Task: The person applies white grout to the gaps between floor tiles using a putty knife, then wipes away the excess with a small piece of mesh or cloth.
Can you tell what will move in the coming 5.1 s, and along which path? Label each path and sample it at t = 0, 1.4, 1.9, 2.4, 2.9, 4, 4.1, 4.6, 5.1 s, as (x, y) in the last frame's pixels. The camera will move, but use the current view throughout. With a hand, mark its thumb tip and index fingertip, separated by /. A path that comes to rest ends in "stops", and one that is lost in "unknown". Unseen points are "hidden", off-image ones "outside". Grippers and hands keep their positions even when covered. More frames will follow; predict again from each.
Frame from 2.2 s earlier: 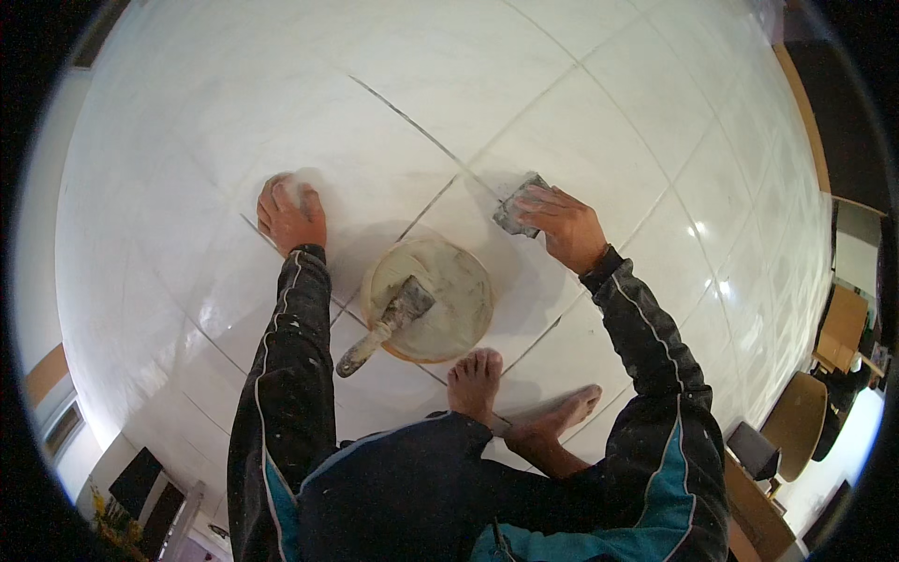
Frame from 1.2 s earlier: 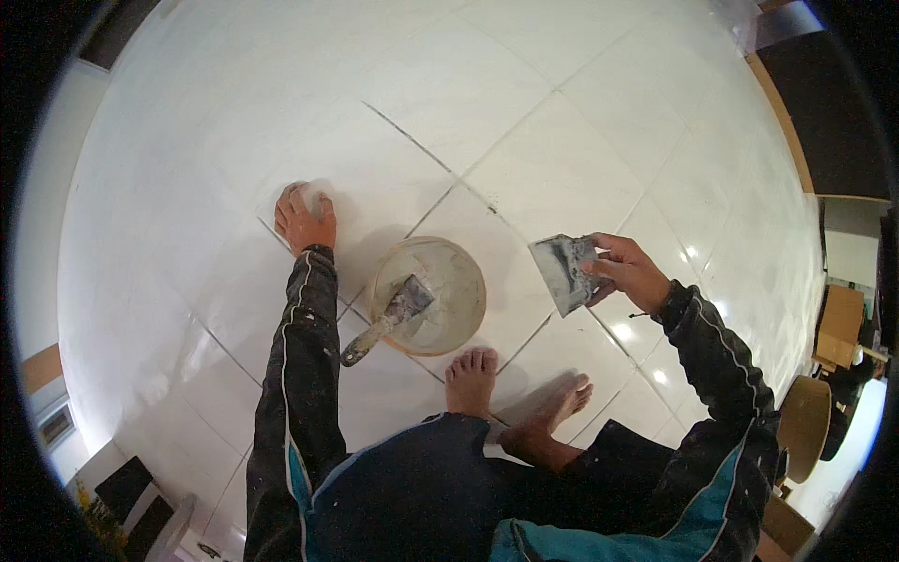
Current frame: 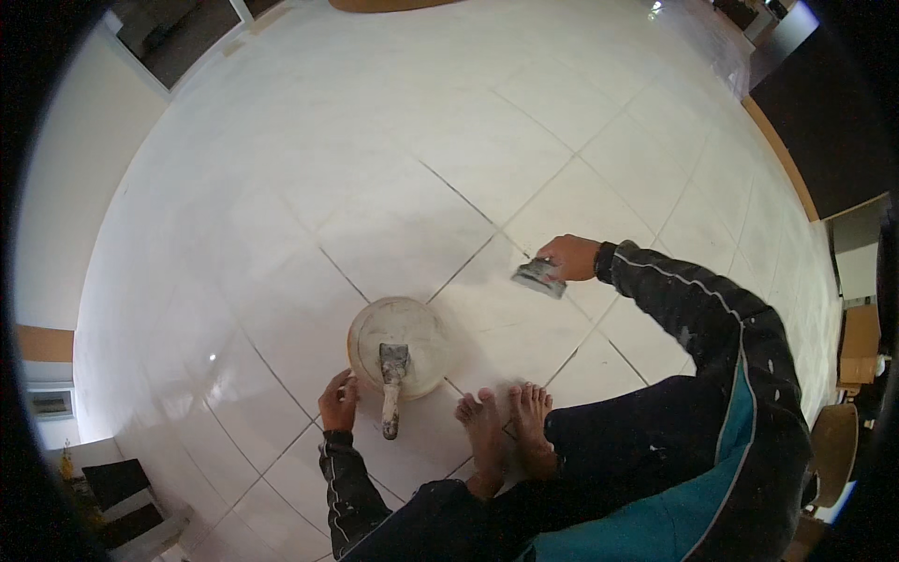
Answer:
gray grout spreader: (538, 278) (439, 209) (462, 206) (535, 205) (551, 205) (554, 175) (556, 182) (566, 154) (556, 172)
left hand: (351, 382)/(350, 373) (357, 445)/(343, 436) (357, 447)/(332, 434) (347, 430)/(321, 420) (352, 409)/(323, 396) (361, 391)/(325, 378) (363, 392)/(329, 378) (368, 395)/(335, 380) (375, 387)/(333, 371)
right hand: (545, 281)/(536, 262) (446, 204)/(440, 199) (473, 203)/(466, 193) (545, 208)/(546, 187) (559, 210)/(560, 189) (574, 186)/(559, 178) (577, 190)/(562, 184) (579, 163)/(569, 150) (575, 177)/(558, 170)

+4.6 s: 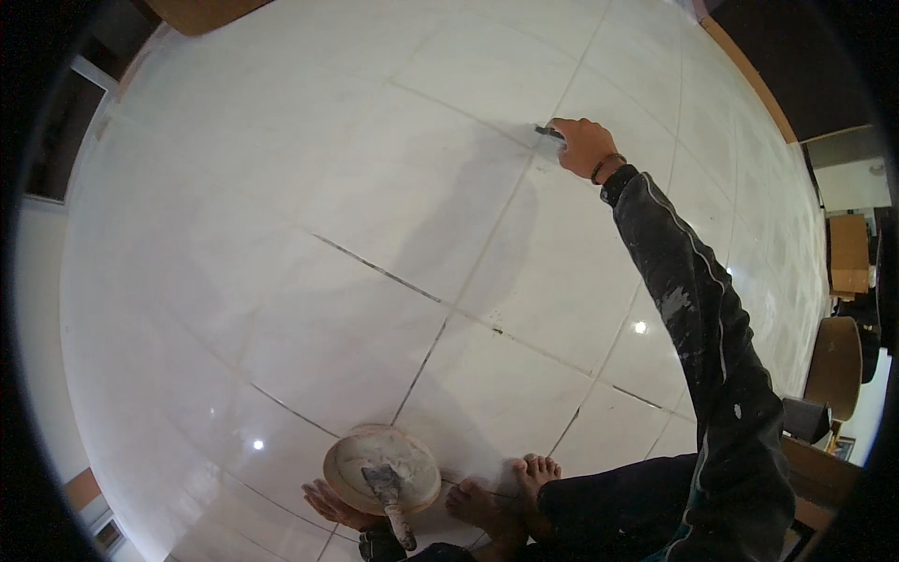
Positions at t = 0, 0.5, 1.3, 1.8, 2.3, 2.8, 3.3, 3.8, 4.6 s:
gray grout spreader: (548, 133) (537, 164) (551, 149) (521, 214) (436, 267) (393, 267) (393, 311) (387, 236) (458, 268)
right hand: (569, 146)/(552, 128) (566, 169)/(540, 161) (565, 153)/(545, 137) (539, 221)/(518, 202) (442, 270)/(436, 256) (413, 292)/(406, 274) (410, 337)/(387, 311) (411, 233)/(382, 231) (475, 254)/(464, 271)

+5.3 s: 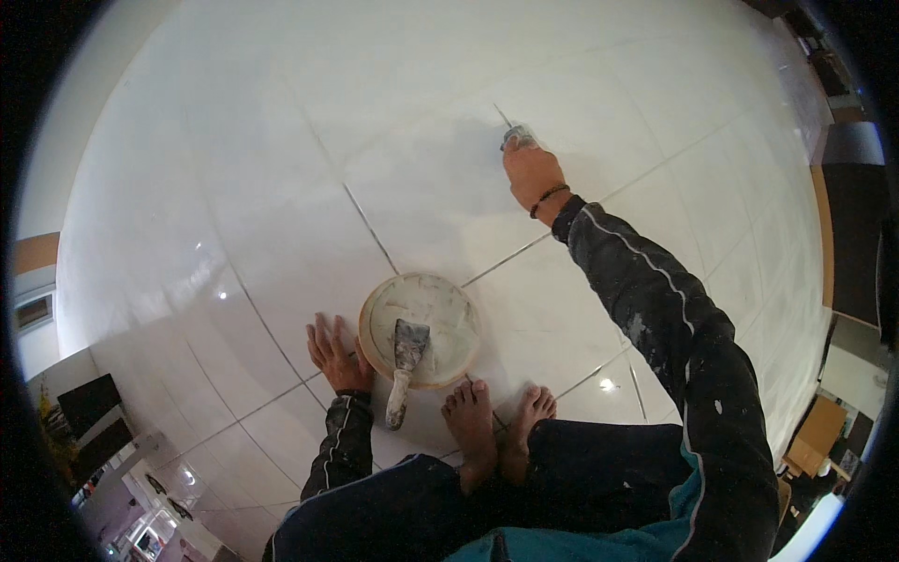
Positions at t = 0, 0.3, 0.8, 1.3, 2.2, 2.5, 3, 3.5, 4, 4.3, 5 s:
gray grout spreader: (518, 138) (494, 178) (516, 147) (594, 146) (491, 128) (496, 129) (579, 116) (489, 107) (496, 95) (496, 112) (517, 105)
right hand: (516, 162)/(515, 139) (514, 204)/(495, 189) (540, 145)/(518, 143) (607, 152)/(591, 140) (520, 136)/(499, 125) (524, 131)/(504, 124) (595, 122)/(579, 109) (490, 132)/(491, 134) (519, 100)/(503, 91) (525, 115)/(502, 110) (523, 105)/(519, 94)

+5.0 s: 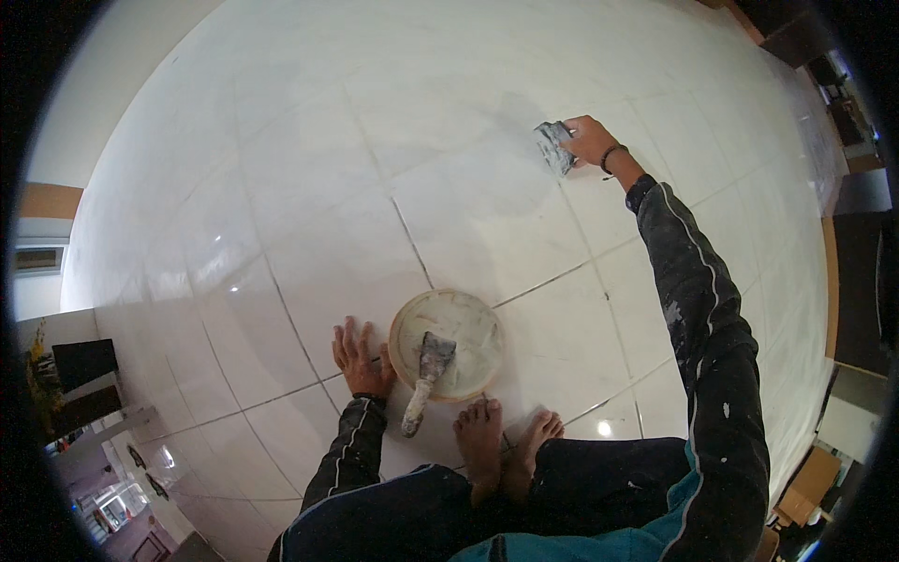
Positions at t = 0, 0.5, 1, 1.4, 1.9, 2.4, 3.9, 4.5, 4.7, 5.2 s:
gray grout spreader: (555, 146) (539, 142) (553, 138) (539, 132) (584, 155) (552, 188) (507, 335) (536, 289) (562, 186) (546, 160)
left hand: (382, 347)/(367, 324) (383, 350)/(367, 326) (383, 347)/(368, 324) (382, 349)/(368, 325) (382, 348)/(369, 325) (377, 341)/(367, 328) (431, 405)/(411, 392) (417, 398)/(416, 391) (394, 380)/(407, 382) (360, 393)/(377, 391)
right hand: (560, 147)/(557, 136) (522, 164)/(522, 163) (570, 144)/(555, 135) (561, 135)/(539, 131) (604, 148)/(584, 151) (571, 193)/(553, 177) (523, 335)/(504, 316) (549, 293)/(540, 264) (568, 196)/(563, 177) (570, 161)/(543, 160)

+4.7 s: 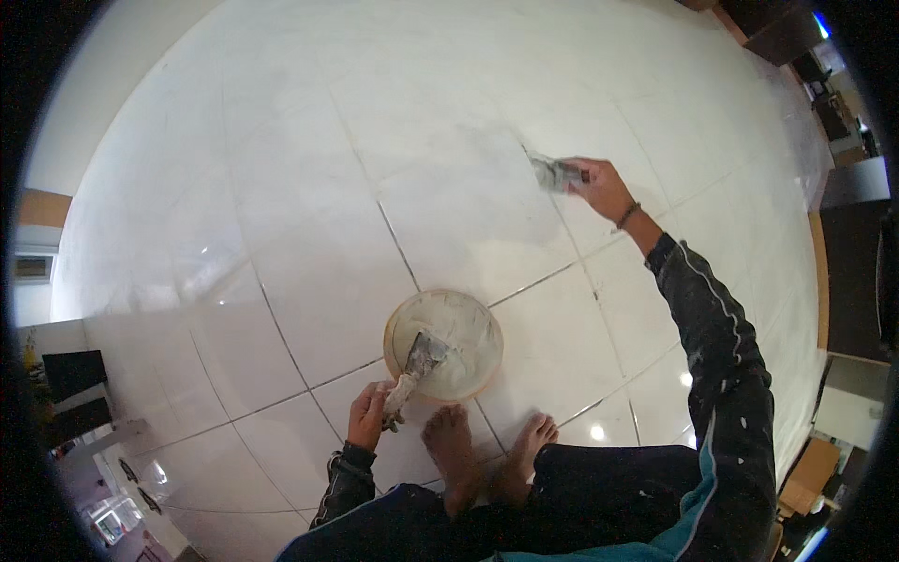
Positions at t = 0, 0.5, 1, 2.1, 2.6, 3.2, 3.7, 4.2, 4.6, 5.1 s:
gray grout spreader: (556, 174) (538, 150) (540, 141) (553, 172) (527, 166) (565, 190) (546, 164) (563, 240) (564, 287) (592, 230)
putty knife with grout-covered handle: (412, 377) (412, 378) (412, 378) (412, 378) (412, 378) (412, 378) (412, 378) (410, 375) (409, 373) (400, 362)
left hand: (383, 386)/(397, 388) (347, 401)/(365, 398) (365, 412)/(374, 413) (366, 420)/(374, 418) (368, 421)/(375, 417) (365, 416)/(374, 414) (364, 416)/(372, 413) (396, 414)/(395, 409) (405, 404)/(401, 401) (403, 381)/(390, 367)
right hand: (563, 184)/(556, 165) (562, 151)/(535, 151) (562, 143)/(541, 136) (574, 160)/(554, 163) (553, 180)/(536, 170) (590, 190)/(564, 194) (568, 176)/(551, 163) (585, 255)/(567, 242) (586, 300)/(570, 281) (600, 247)/(594, 226)

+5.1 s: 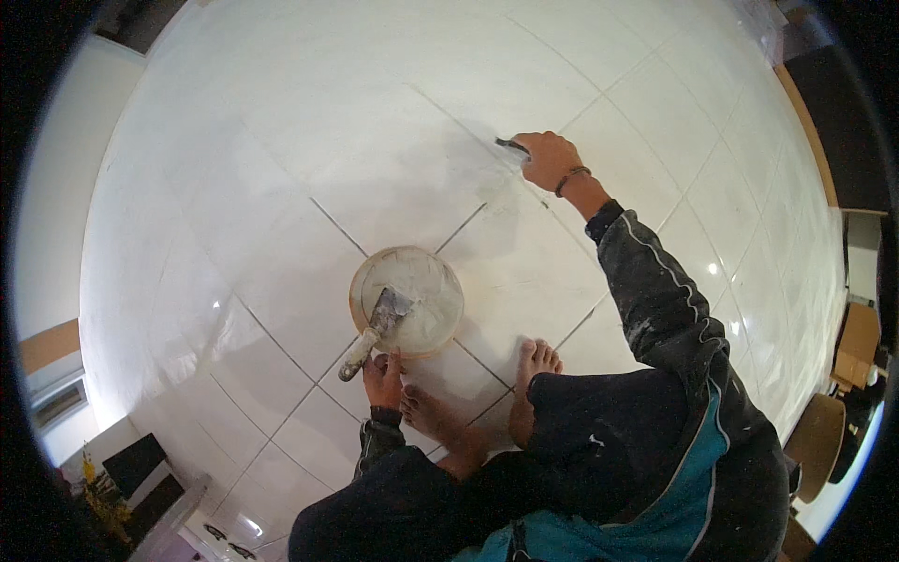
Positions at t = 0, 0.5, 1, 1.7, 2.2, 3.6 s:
gray grout spreader: (513, 148) (485, 193) (512, 194) (504, 113) (536, 137) (502, 229)
round bowl of white grout: (406, 302) (383, 287) stops
putty knife with grout-covered handle: (374, 332) (347, 316) (363, 326) stops
left hand: (392, 351)/(381, 343) (358, 344)/(359, 340) (458, 374)/(473, 382) (479, 366)/(490, 359) (483, 362)/(490, 350) (486, 361)/(489, 342)
right hand: (527, 160)/(515, 143) (507, 211)/(493, 202) (532, 206)/(510, 198) (522, 109)/(506, 107) (556, 149)/(536, 137) (525, 237)/(507, 232)

